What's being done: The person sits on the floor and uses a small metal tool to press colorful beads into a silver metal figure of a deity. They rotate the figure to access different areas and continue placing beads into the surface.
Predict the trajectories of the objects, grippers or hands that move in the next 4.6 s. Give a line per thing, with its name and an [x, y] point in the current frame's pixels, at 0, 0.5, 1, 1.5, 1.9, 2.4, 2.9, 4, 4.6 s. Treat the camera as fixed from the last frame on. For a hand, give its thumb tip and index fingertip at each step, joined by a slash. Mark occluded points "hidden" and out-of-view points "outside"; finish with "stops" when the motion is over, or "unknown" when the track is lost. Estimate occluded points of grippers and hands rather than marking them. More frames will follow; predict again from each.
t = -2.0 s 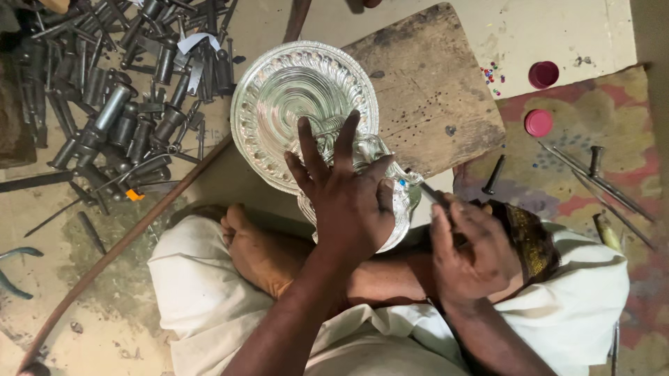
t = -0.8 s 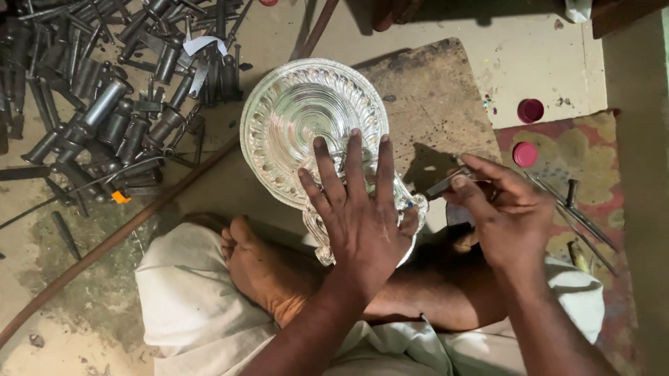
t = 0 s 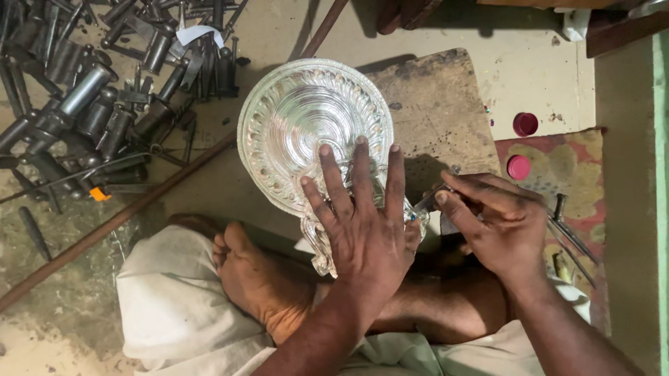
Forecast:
silver deity face figure: [332, 167] [329, 166] [331, 165] [332, 163] [358, 173] [388, 185] [373, 165] [435, 130] [435, 130]
short flat metal tool: [428, 200] [420, 203] [425, 204] [427, 201] [464, 224] hidden hidden [444, 238] [444, 238]
left hand: [413, 226]/[392, 149] [412, 224]/[391, 147] [411, 224]/[389, 147] [413, 221]/[389, 146] [378, 241]/[292, 190] [374, 257]/[300, 218] [325, 233]/[314, 195] [399, 281]/[422, 248] [416, 303]/[437, 276]
right hand: [447, 196]/[450, 174] [436, 202]/[432, 181] [441, 199]/[441, 180] [448, 197]/[446, 178] [483, 221]/[472, 208] [435, 225]/[431, 222] [410, 240]/[402, 233] [594, 282]/[588, 269] [564, 338]/[583, 327]

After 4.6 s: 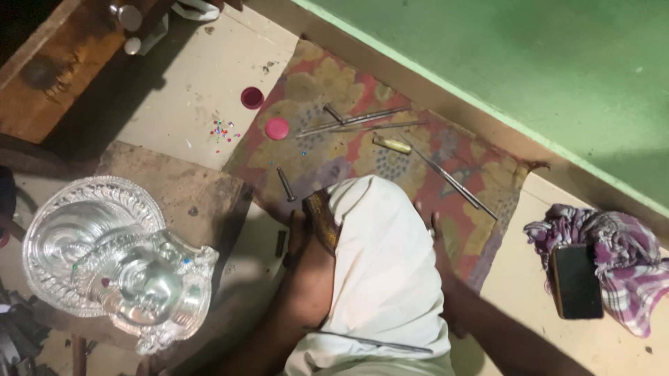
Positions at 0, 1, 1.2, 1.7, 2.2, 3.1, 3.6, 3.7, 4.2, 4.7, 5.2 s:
silver deity face figure: [117, 266] [123, 275] [121, 280] [118, 288] [119, 282] [121, 270] [115, 274] [118, 274] [103, 286] [147, 261] [106, 297]
long thin metal file: [374, 342] hidden hidden [239, 254] [234, 263] [225, 257] [251, 237] [233, 245] [232, 250] [244, 254] [230, 301]
left hand: [250, 353]/[236, 328] [228, 310]/[215, 288] [223, 303]/[212, 285] [223, 302]/[213, 287] [231, 308]/[221, 282] [242, 306]/[229, 277] [226, 303]/[214, 275] [227, 302]/[213, 274] [207, 342]/[200, 309] [217, 298]/[228, 281] [186, 327]/[173, 315]
right hand: [432, 218]/[435, 198] [424, 326]/[404, 312] [447, 322]/[427, 303] [271, 270]/[250, 259] [271, 279]/[241, 268] [265, 289]/[238, 267] [269, 253]/[255, 236] [260, 263]/[245, 247] [255, 262]/[236, 247] [264, 269]/[252, 253] [255, 316]/[237, 298]

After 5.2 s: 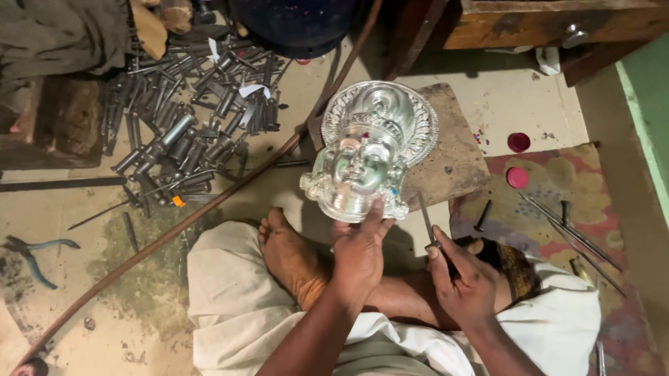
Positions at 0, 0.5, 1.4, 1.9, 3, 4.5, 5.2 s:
long thin metal file: [429, 225] [415, 216] [407, 202] [411, 208] [408, 190] [421, 201] [402, 199]
left hand: [378, 209]/[369, 194] [389, 202]/[375, 184] [393, 199]/[376, 185] [397, 201]/[371, 180] [395, 202]/[384, 191] [390, 194]/[371, 178] [387, 197]/[368, 180]
right hand: [435, 251]/[439, 228] [420, 231]/[423, 208] [414, 237]/[412, 209] [414, 244]/[414, 214] [411, 240]/[413, 211] [430, 236]/[433, 208] [422, 230]/[418, 200]

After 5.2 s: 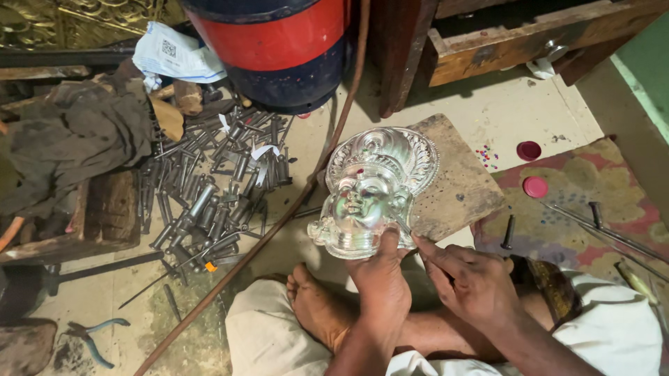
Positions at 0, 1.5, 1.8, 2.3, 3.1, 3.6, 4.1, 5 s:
silver deity face figure: [370, 188] [320, 196] [318, 192] [318, 193] [316, 191] [317, 193] [324, 190] [324, 189]
long thin metal file: [409, 232] [351, 227] [348, 226] [342, 230] [350, 226] [347, 229] [351, 229] [345, 230]
left hand: [394, 231]/[373, 216] [344, 235]/[325, 211] [345, 231]/[331, 211] [340, 229]/[326, 207] [341, 227]/[324, 202] [340, 226]/[321, 202] [344, 226]/[322, 201] [345, 224]/[327, 203]
right hand: [434, 260]/[423, 232] [373, 249]/[359, 230] [371, 251]/[353, 230] [367, 248]/[343, 234] [374, 250]/[357, 233] [366, 249]/[350, 232] [365, 248]/[351, 233] [357, 246]/[343, 225]

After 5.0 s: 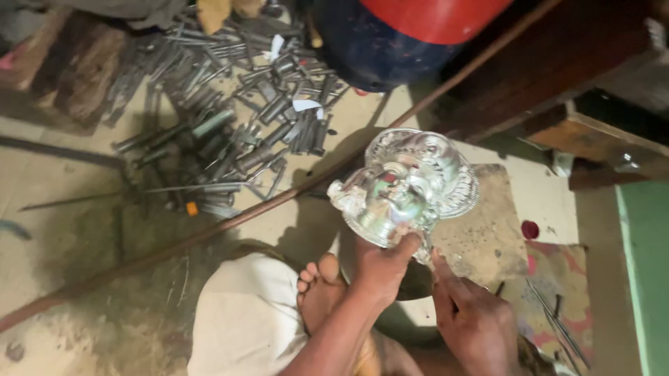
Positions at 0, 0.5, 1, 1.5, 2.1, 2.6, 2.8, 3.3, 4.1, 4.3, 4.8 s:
silver deity face figure: [407, 187] [414, 190] [401, 187] [391, 191] [391, 192] [393, 187] [398, 189] [388, 194] [385, 194] [381, 191] [378, 189]
long thin metal file: [430, 245] [434, 246] [450, 244] [422, 236] [415, 235] [412, 231] [424, 240] [446, 225] [410, 232] [397, 224] [391, 223]
left hand: [414, 234]/[399, 202] [419, 235]/[398, 196] [414, 242]/[399, 199] [404, 235]/[387, 201] [402, 234]/[387, 203] [400, 233]/[381, 202] [403, 232]/[383, 198] [394, 232]/[369, 198] [395, 231]/[375, 200] [396, 233]/[378, 202] [395, 238]/[377, 205]
right hand: [435, 267]/[433, 240] [441, 276]/[438, 250] [461, 275]/[460, 248] [439, 262]/[430, 240] [445, 264]/[428, 239] [447, 272]/[420, 235] [446, 275]/[419, 235] [458, 249]/[454, 222] [440, 263]/[421, 237] [434, 261]/[408, 234] [427, 269]/[402, 233]

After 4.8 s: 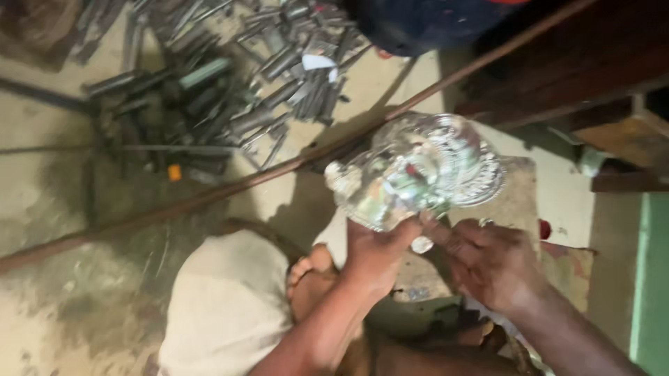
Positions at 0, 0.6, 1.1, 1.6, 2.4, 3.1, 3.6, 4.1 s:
silver deity face figure: [416, 173] [425, 180] [426, 176] [435, 182] [435, 217] [432, 225] [436, 225] [443, 227]
long thin metal file: [422, 213] [438, 234] [530, 292] [480, 338] [482, 335] [462, 323] [453, 313] [448, 310]
left hand: [425, 230]/[411, 191] [431, 228]/[414, 187] [430, 232]/[411, 187] [439, 246]/[424, 205] [448, 303]/[444, 293] [403, 109]/[397, 122] [419, 133]/[419, 131] [444, 137]/[455, 130]
right hand: [451, 269]/[435, 228] [473, 284]/[457, 242] [542, 333]/[545, 308] [476, 345]/[479, 329] [479, 354]/[491, 338] [452, 310]/[458, 292] [438, 307]/[445, 297] [433, 305]/[439, 298]

